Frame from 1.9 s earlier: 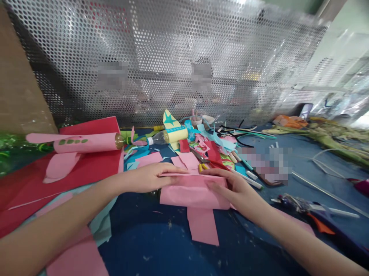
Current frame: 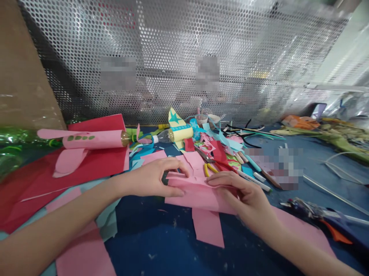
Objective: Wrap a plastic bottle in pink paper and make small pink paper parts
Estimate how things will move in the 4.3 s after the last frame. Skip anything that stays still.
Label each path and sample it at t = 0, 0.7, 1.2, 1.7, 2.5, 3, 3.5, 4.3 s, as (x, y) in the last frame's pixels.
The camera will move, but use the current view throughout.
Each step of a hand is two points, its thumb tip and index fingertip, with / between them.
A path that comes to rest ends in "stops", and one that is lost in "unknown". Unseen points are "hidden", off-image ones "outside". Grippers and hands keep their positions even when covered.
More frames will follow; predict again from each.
pink paper sheet: (197, 193) (201, 196) (203, 190) (202, 190) (198, 192) (200, 186) (194, 186) (194, 191)
left hand: (184, 194)/(190, 179) (186, 195)/(199, 185) (185, 188)/(198, 176) (184, 189)/(198, 175) (181, 188)/(195, 178) (179, 183)/(193, 174) (184, 184)/(191, 169) (182, 183)/(194, 179)
right hand: (218, 187)/(208, 187) (223, 199)/(208, 191) (226, 195)/(213, 168) (221, 197)/(210, 171) (221, 197)/(206, 178) (215, 206)/(207, 165) (212, 184)/(203, 172) (206, 185)/(194, 182)

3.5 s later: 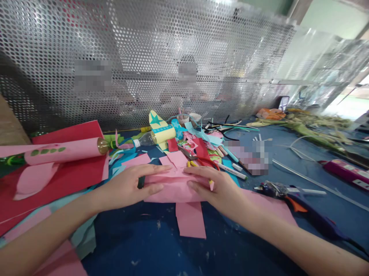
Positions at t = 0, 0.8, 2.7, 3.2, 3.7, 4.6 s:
pink paper sheet: (175, 187) (174, 192) (187, 183) (186, 182) (180, 177) (181, 181)
green plastic bottle: (142, 182) (140, 188) (154, 205) (151, 205) (141, 201) (151, 203)
blue hot glue gun: (300, 202) (300, 202) hidden (261, 170) (239, 157) (237, 159)
left hand: (164, 186)/(172, 171) (163, 186)/(175, 180) (174, 202)/(179, 179) (172, 202)/(175, 176) (165, 198)/(169, 172) (159, 186)/(168, 178)
right hand: (191, 182)/(183, 172) (185, 184)/(174, 183) unknown

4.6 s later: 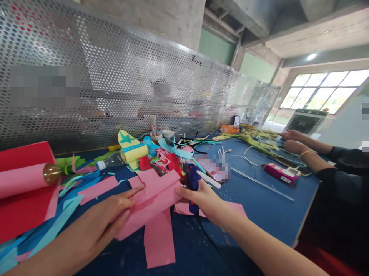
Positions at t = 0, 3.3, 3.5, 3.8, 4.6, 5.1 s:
pink paper sheet: (151, 205) (159, 206) (158, 203) stops
green plastic bottle: (114, 238) (125, 231) (124, 228) (122, 226) (122, 220) (122, 220)
blue hot glue gun: (192, 177) hidden (191, 240) (192, 238) (215, 212) (215, 208)
left hand: (126, 215)/(137, 204) (142, 237)/(151, 195) (142, 235)/(150, 194) (144, 232)/(150, 193) (145, 224)/(149, 190) (144, 224)/(149, 190)

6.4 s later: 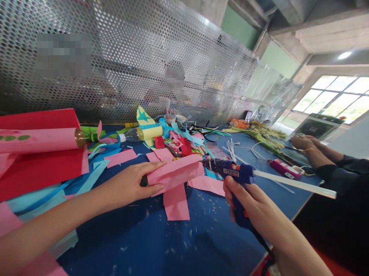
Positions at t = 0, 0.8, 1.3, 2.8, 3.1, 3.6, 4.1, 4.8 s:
blue hot glue gun: (236, 175) (216, 178) (207, 181) (187, 190) (206, 183) (247, 179) (270, 187) (253, 185)
right hand: (224, 176)/(228, 203) (204, 182)/(210, 206) (194, 186)/(200, 205) (175, 199)/(182, 219) (195, 189)/(203, 211) (238, 177)/(237, 205) (263, 183)/(262, 189) (239, 165)/(246, 168)

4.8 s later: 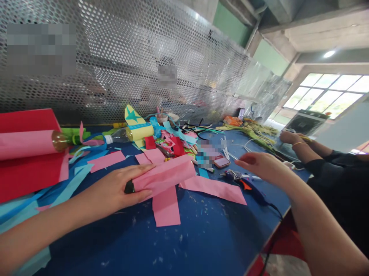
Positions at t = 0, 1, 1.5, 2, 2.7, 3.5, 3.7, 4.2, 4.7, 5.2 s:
pink paper sheet: (165, 176) (160, 180) (157, 180) (159, 180) (159, 180) (159, 179) (159, 180) (158, 181) (158, 180) (163, 175)
left hand: (153, 192)/(154, 167) (150, 194)/(157, 169) (151, 195)/(156, 165) (153, 195)/(157, 174) (152, 194)/(156, 175) (153, 196)/(153, 172) (153, 198)/(154, 170) (153, 197)/(156, 171) (154, 196)/(157, 178) (152, 190)/(151, 179)
right hand: (231, 164)/(238, 167) (167, 180)/(164, 167) (166, 178)/(163, 168) (166, 179)/(163, 169) (165, 179)/(165, 173) (167, 180)/(164, 183) (169, 181)/(164, 184) (170, 182)/(163, 184) (170, 187)/(160, 186) (187, 191)/(169, 186)

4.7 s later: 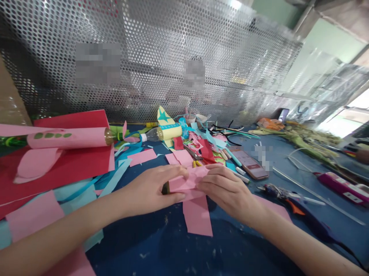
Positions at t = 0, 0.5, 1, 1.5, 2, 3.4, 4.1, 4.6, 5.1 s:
pink paper sheet: (191, 182) (195, 177) (195, 178) (196, 177) (200, 174) (188, 215) (185, 212) (191, 203) (192, 203)
green plastic bottle: (166, 188) (165, 184) (164, 186) (164, 184) (158, 174) (164, 155) (162, 151) (166, 149) (168, 147)
left hand: (188, 197)/(189, 179) (186, 191)/(182, 178) (183, 192)/(181, 177) (183, 190)/(181, 169) (174, 196)/(176, 153) (175, 167)/(181, 150) (180, 160)/(180, 138) (188, 162)/(177, 138) (184, 157)/(180, 143)
right hand: (207, 191)/(194, 188) (223, 199)/(202, 190) (217, 166)/(209, 160) (216, 172)/(208, 162) (213, 190)/(215, 163) unknown

